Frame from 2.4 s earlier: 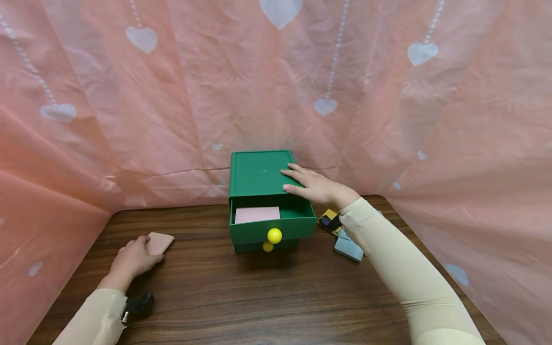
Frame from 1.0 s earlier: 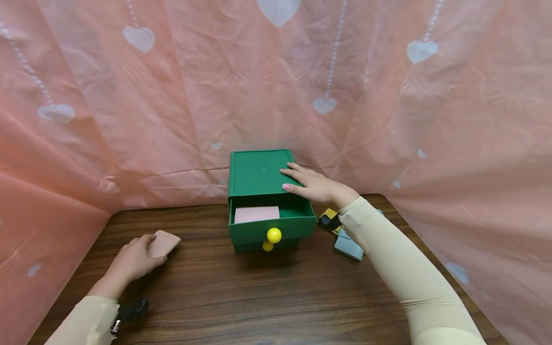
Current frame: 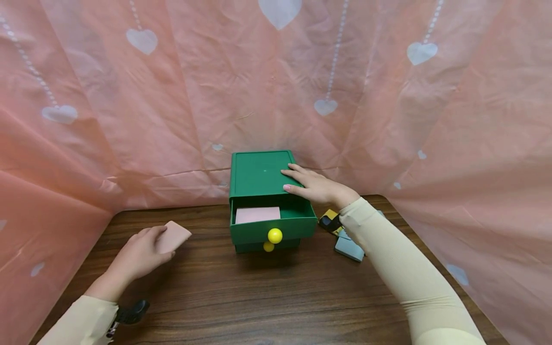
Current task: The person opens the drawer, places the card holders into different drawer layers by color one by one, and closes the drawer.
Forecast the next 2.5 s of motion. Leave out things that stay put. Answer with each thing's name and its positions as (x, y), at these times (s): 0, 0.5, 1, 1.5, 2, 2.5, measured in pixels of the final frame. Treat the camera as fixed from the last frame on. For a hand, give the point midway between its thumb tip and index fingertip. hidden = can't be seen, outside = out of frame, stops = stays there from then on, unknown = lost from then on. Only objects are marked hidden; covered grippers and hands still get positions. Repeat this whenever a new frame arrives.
pink card holder: (171, 238) (177, 232) (184, 225) (190, 219) (199, 213) (205, 208)
left hand: (176, 240) (181, 233) (188, 225) (195, 220) (204, 213) (210, 208)

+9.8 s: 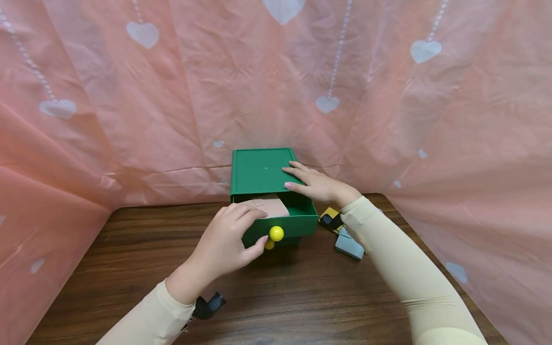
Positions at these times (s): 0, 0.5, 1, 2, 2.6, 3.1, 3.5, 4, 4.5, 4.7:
green drawer with yellow knob: (275, 225) (275, 225) (275, 225) (276, 225) (276, 223) (275, 219) (275, 214) (273, 210) (272, 207) (273, 205)
left hand: (271, 228) (277, 237) (280, 241) (281, 236) (281, 232) (280, 227) (279, 222) (278, 216) (278, 211) (278, 210)

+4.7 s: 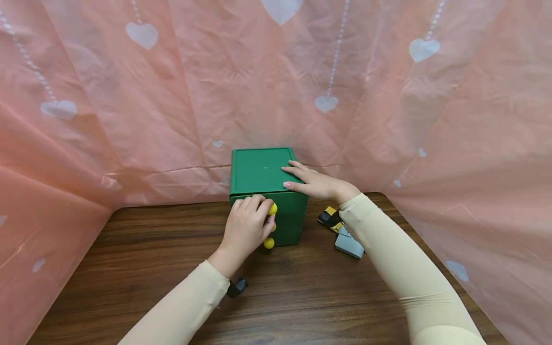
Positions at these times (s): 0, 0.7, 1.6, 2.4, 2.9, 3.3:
left hand: (277, 209) (276, 207) (276, 207) (273, 207) (265, 197) (258, 184)

